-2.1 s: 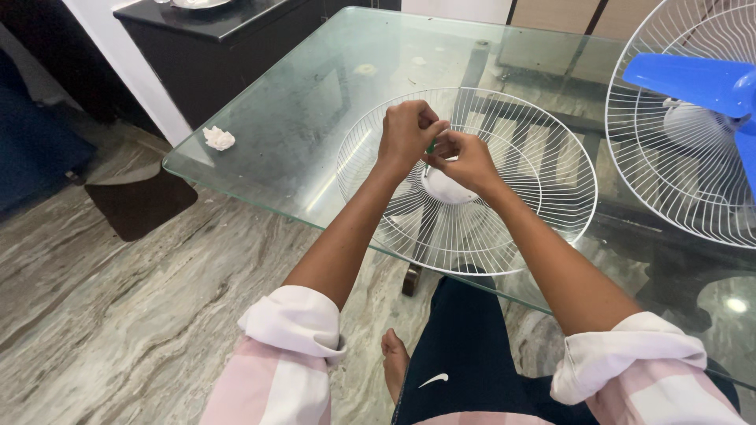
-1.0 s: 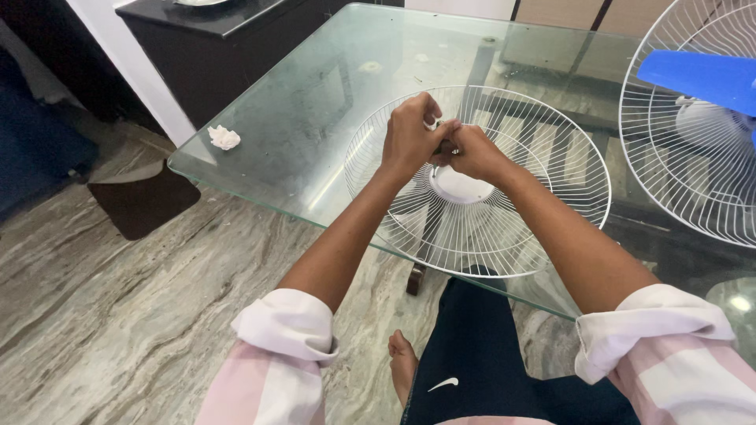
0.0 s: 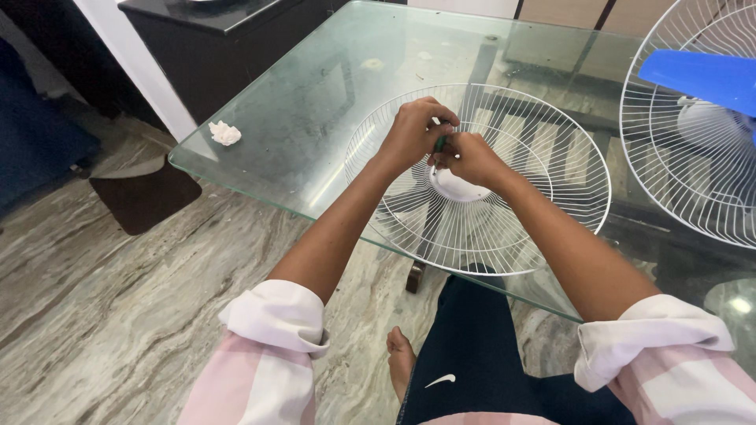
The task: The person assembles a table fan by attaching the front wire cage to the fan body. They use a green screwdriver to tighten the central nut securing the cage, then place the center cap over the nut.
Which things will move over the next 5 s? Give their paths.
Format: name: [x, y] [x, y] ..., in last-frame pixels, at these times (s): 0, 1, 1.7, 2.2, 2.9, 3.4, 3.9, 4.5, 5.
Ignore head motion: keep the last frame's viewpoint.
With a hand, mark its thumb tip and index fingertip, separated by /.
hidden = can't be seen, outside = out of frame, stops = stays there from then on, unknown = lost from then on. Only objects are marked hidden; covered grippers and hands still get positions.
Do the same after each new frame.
green screwdriver: [441, 144] [444, 144] [451, 140] [450, 144] [657, 190] [701, 229] [737, 233] [735, 236] [743, 233]
round white center cap: [459, 184] [459, 184] [459, 184] [459, 184] [459, 184] [459, 184] [459, 184] [459, 184] [475, 182]
left hand: [449, 129]/[456, 121] [446, 128]/[462, 116] [459, 122]/[443, 114] [465, 139]/[444, 132] [439, 174]/[434, 173] [588, 201]/[564, 199] [619, 240]/[625, 250] [631, 229]/[645, 233] [518, 204]/[497, 180]
right hand: [440, 161]/[435, 160] [447, 154]/[440, 146] [440, 153]/[442, 142] [445, 153]/[440, 147] [643, 193]/[651, 184] [678, 224]/[698, 227] [707, 221]/[725, 230] [707, 225]/[721, 232] [732, 229]/[730, 216]

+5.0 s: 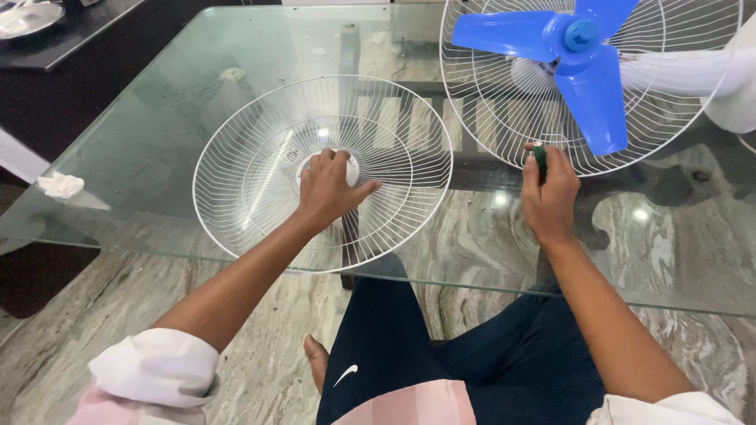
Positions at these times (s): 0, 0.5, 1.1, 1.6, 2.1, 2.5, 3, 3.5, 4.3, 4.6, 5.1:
white wire front fan cage: [324, 172] [328, 194] [333, 192] [334, 189] [333, 187] [334, 187] [334, 188] [326, 190] stops
green screwdriver: [540, 161] [517, 153] [353, 125] [358, 126] [345, 123] [337, 124] [341, 125] [340, 129] [336, 131] [337, 133] [336, 126]
round white center cap: [337, 170] [330, 187] [334, 187] [333, 185] [331, 183] [330, 183] [328, 184] [315, 190] stops
left hand: [373, 181]/[352, 163] [357, 218]/[342, 208] [347, 207]/[325, 165] [348, 206]/[324, 163] [349, 205]/[325, 164] [349, 204]/[326, 162] [349, 205]/[326, 164] [333, 118]/[338, 101] [332, 116]/[337, 108] [336, 115]/[332, 105] [350, 119]/[336, 115]
right hand: [531, 159]/[529, 149] [502, 147]/[507, 139] [337, 131]/[343, 131] [346, 131]/[349, 130] [335, 134]/[341, 133] [333, 135]/[336, 136] [334, 137]/[338, 138] [341, 138]/[339, 141] [340, 140]/[337, 140] [340, 141]/[338, 141] [335, 138]/[344, 134]

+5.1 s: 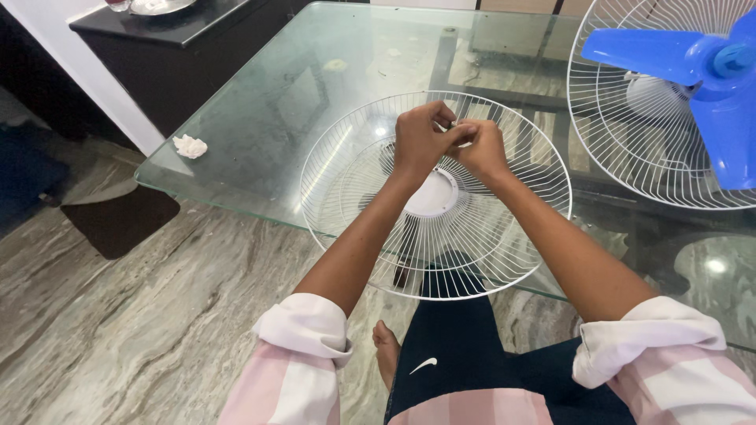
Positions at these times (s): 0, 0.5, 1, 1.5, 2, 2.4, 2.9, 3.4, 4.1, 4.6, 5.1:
white wire front fan cage: [435, 194] [435, 194] [435, 194] [435, 194] [435, 194] [442, 195] [430, 195] [436, 181] [405, 134] [289, 105] [284, 147]
green screwdriver: [449, 132] [450, 140] [440, 132] [435, 144] [441, 145] [440, 166] [563, 162] [605, 221] [610, 221] [621, 213] [473, 234]
round white center cap: [430, 192] [430, 192] [430, 192] [430, 192] [430, 192] [430, 192] [430, 192] [430, 192] [430, 192] [430, 192] [452, 196]
left hand: [470, 127]/[455, 121] [458, 127]/[464, 117] [464, 133]/[446, 124] [455, 133]/[428, 130] [415, 157]/[413, 157] [406, 170]/[415, 168] [402, 182]/[410, 179] [402, 173]/[406, 174] [383, 120]/[392, 90] [357, 87]/[339, 57] [342, 105]/[323, 83]
right hand: [442, 144]/[451, 140] [440, 155]/[437, 138] [439, 155]/[443, 148] [431, 157]/[443, 148] [449, 152]/[451, 148] [440, 174]/[440, 165] [550, 163]/[549, 151] [596, 224]/[594, 209] [595, 221]/[598, 204] [612, 199]/[614, 191] [481, 237]/[463, 205]

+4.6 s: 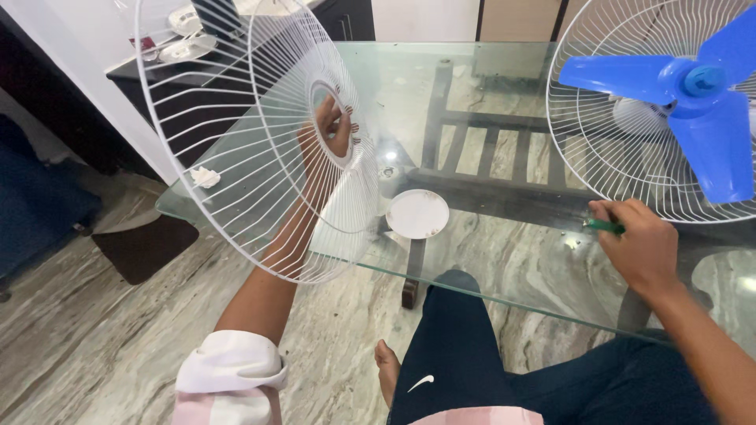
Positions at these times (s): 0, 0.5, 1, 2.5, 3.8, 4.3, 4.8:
white wire front fan cage: [278, 132] [279, 171] [319, 210] [363, 212] [362, 209] [367, 209] [374, 212]
green screwdriver: [605, 227] [461, 250] [530, 211] [446, 264] [421, 159] [421, 162] [382, 190]
round white center cap: [417, 214] [437, 213] [476, 180] [397, 225] [369, 180] stops
left hand: [347, 115]/[330, 89] [336, 132]/[319, 113] [342, 167]/[328, 155] [386, 170]/[380, 176] [382, 185]/[384, 169] [369, 197]/[377, 184] [368, 193]/[377, 179]
right hand: [595, 213]/[597, 205] [469, 253]/[450, 222] [510, 192]/[508, 192] [444, 253]/[431, 234] [401, 176]/[405, 171] [387, 186]/[400, 172] [364, 205]/[380, 188]

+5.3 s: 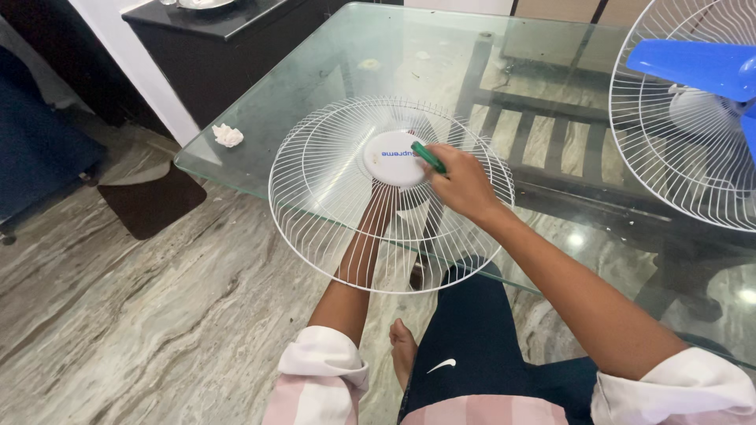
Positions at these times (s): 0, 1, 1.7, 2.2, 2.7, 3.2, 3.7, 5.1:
white wire front fan cage: [392, 187] [450, 118] [494, 166] [474, 166] [463, 175] [468, 172] [481, 170] [461, 173]
green screwdriver: [429, 157] [485, 124] hidden hidden [536, 228] [546, 222] [523, 218] [582, 265]
round white center cap: [397, 158] [460, 86] [489, 168] [484, 181] [491, 203] [491, 203] [481, 196] [461, 180]
left hand: [393, 149]/[405, 134] [445, 69]/[420, 76] [525, 162]/[474, 139] [495, 166]/[459, 143] [468, 171]/[458, 154] [469, 193]/[469, 188] [479, 190]/[479, 186] [465, 190]/[468, 186]
right hand: [422, 163]/[419, 154] [478, 133]/[459, 125] [487, 186]/[478, 192] [499, 200]/[482, 199] [510, 221]/[506, 218] [524, 221]/[525, 211] [507, 219]/[518, 208] [563, 240]/[553, 241]

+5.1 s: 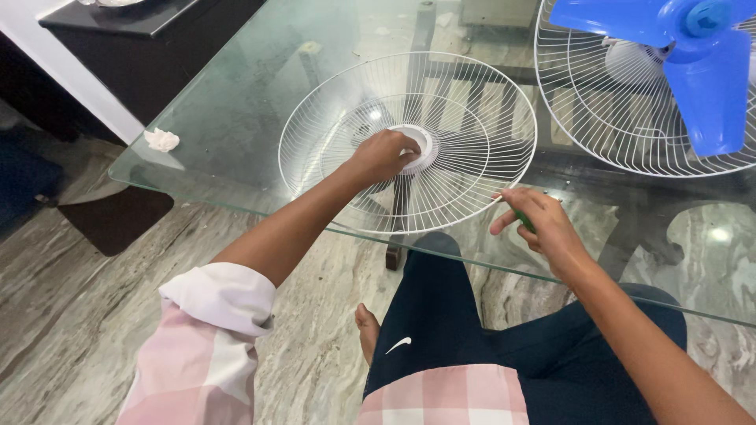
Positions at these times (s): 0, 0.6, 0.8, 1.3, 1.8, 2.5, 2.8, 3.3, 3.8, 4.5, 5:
green screwdriver: [523, 218] [539, 205] [532, 210] [510, 219] [508, 224] [509, 215] [508, 217] stops
left hand: [413, 159]/[417, 155] [412, 163]/[408, 152] [412, 162]/[408, 150] [412, 160]/[411, 150] [414, 160]/[411, 146] [369, 142]/[382, 130] [375, 141]/[378, 130] [380, 146]/[380, 123] [378, 144]/[380, 123] [380, 145]/[383, 129] [389, 158]/[384, 134]
right hand: [502, 196]/[498, 199] [500, 210]/[513, 211] [489, 225]/[509, 207] [483, 221]/[491, 209] [479, 226]/[488, 215] [477, 225]/[492, 213] [477, 225]/[493, 215] [475, 224]/[492, 216] [473, 227]/[490, 218] [473, 227]/[490, 214] [472, 228]/[489, 222]

